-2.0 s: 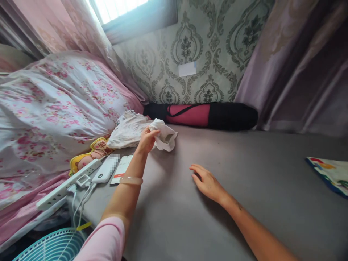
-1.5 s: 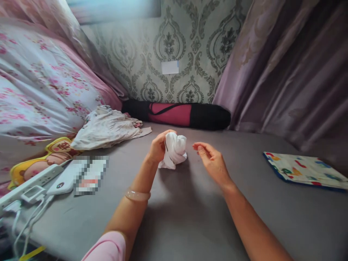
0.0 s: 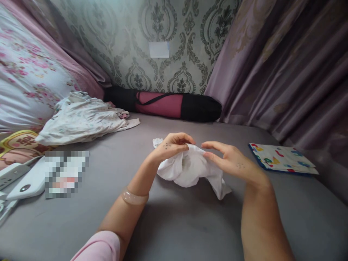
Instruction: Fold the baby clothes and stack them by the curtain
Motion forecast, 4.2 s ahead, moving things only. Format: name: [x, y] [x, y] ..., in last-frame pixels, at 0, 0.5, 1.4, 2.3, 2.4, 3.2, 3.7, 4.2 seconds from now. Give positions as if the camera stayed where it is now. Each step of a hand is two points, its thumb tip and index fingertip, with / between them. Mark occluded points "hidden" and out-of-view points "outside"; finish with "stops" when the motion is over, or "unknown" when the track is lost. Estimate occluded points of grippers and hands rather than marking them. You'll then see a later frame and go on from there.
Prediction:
white baby shirt with bear print: [190, 166] [189, 167] [201, 155] [195, 165] [196, 166] [193, 162] [190, 162] [187, 167]
left hand: [194, 148]/[194, 145] [197, 146]/[196, 147] [179, 155]/[179, 146] [184, 148]/[178, 150] [192, 157]/[182, 154] [175, 143]/[178, 143] [172, 137]/[176, 138] [174, 140]/[172, 143]
right hand: [205, 154]/[201, 148] [197, 150]/[198, 148] [224, 130]/[226, 132] [212, 137]/[213, 140] [213, 136]/[214, 139] [217, 136]/[218, 138] [215, 136]/[215, 139] [212, 143]/[210, 142]

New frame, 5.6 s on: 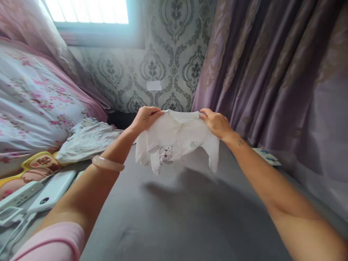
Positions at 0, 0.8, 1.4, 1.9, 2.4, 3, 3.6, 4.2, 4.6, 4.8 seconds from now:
white baby shirt with bear print: [178, 138] [183, 145] [179, 136] [182, 134] [180, 136] [180, 148] [181, 198] [179, 197] [180, 185] [179, 181]
left hand: [164, 114]/[163, 117] [169, 117]/[168, 120] [166, 110]/[165, 114] [162, 110]/[162, 115] [164, 107]/[165, 109] [156, 119]/[157, 115] [154, 141]/[156, 142] [165, 157]/[164, 159] [167, 151]/[165, 153] [168, 149]/[166, 151]
right hand: [200, 117]/[199, 114] [197, 124]/[197, 125] [193, 115]/[193, 118] [200, 110]/[200, 113] [203, 107]/[204, 110] [212, 124]/[211, 120] [206, 145]/[203, 144] [190, 160]/[191, 161] [190, 153]/[191, 154] [190, 151]/[190, 152]

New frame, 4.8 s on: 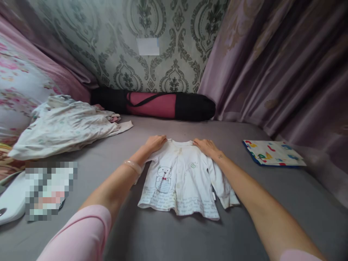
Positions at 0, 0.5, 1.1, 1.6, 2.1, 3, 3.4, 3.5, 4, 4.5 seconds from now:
white baby shirt with bear print: [179, 178] [179, 171] [181, 169] stops
left hand: [167, 140]/[165, 141] [167, 137]/[165, 137] [199, 149]/[202, 148] [201, 151]/[201, 146] [207, 156]/[203, 145] unknown
right hand: [194, 144]/[194, 144] [195, 137]/[196, 140] [215, 149]/[215, 158] [242, 159]/[242, 159] [245, 156]/[244, 156] [244, 154]/[239, 155] [201, 153]/[204, 146] [207, 155]/[210, 148] [237, 161]/[236, 154] [239, 161]/[237, 153]

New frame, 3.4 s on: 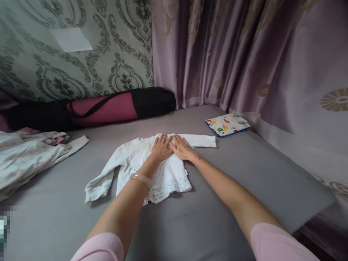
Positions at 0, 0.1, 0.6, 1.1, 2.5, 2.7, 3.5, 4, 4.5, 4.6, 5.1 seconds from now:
left hand: [174, 148]/[171, 137] [176, 148]/[172, 137] [177, 147]/[172, 137] [174, 147]/[171, 138] [153, 159]/[150, 151] unknown
right hand: [170, 144]/[173, 137] [176, 144]/[179, 136] [203, 140]/[202, 134] [205, 139]/[203, 133] [135, 144]/[134, 141] [136, 146]/[136, 141] [130, 153]/[128, 145] stops

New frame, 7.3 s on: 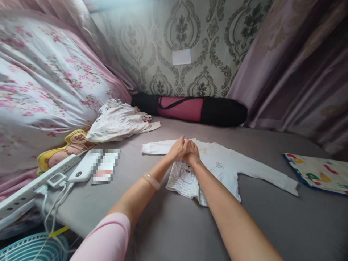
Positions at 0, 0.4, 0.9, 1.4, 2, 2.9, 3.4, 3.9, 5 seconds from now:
left hand: [187, 140]/[185, 137] [179, 145]/[176, 140] [160, 146]/[157, 140] [156, 145]/[153, 137] [169, 189]/[165, 186] [164, 186]/[170, 183] [159, 190]/[169, 185] [191, 199]/[199, 197] [198, 192]/[196, 196]
right hand: [181, 150]/[184, 141] [181, 147]/[183, 140] [181, 147]/[183, 140] [187, 142]/[186, 138] [238, 197]/[243, 211] [244, 213]/[242, 205] [249, 213]/[249, 210] [213, 209]/[206, 206] [209, 212]/[203, 211]

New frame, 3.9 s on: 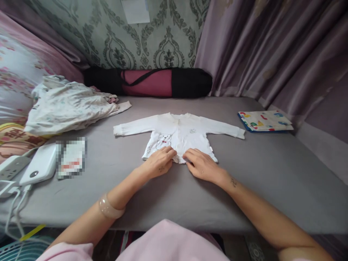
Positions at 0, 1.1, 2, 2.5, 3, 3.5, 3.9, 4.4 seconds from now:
left hand: [170, 161]/[178, 158] [176, 153]/[175, 157] [192, 125]/[197, 122] [199, 136]/[198, 123] [209, 133]/[198, 124] [205, 131]/[211, 134] [205, 131]/[206, 131] [210, 125]/[206, 132]
right hand: [189, 162]/[184, 162] [186, 165]/[181, 166] [185, 142]/[184, 132] [182, 161]/[179, 146] [182, 206]/[172, 183] [210, 156]/[214, 162] [213, 160]/[216, 167] [192, 139]/[188, 136]

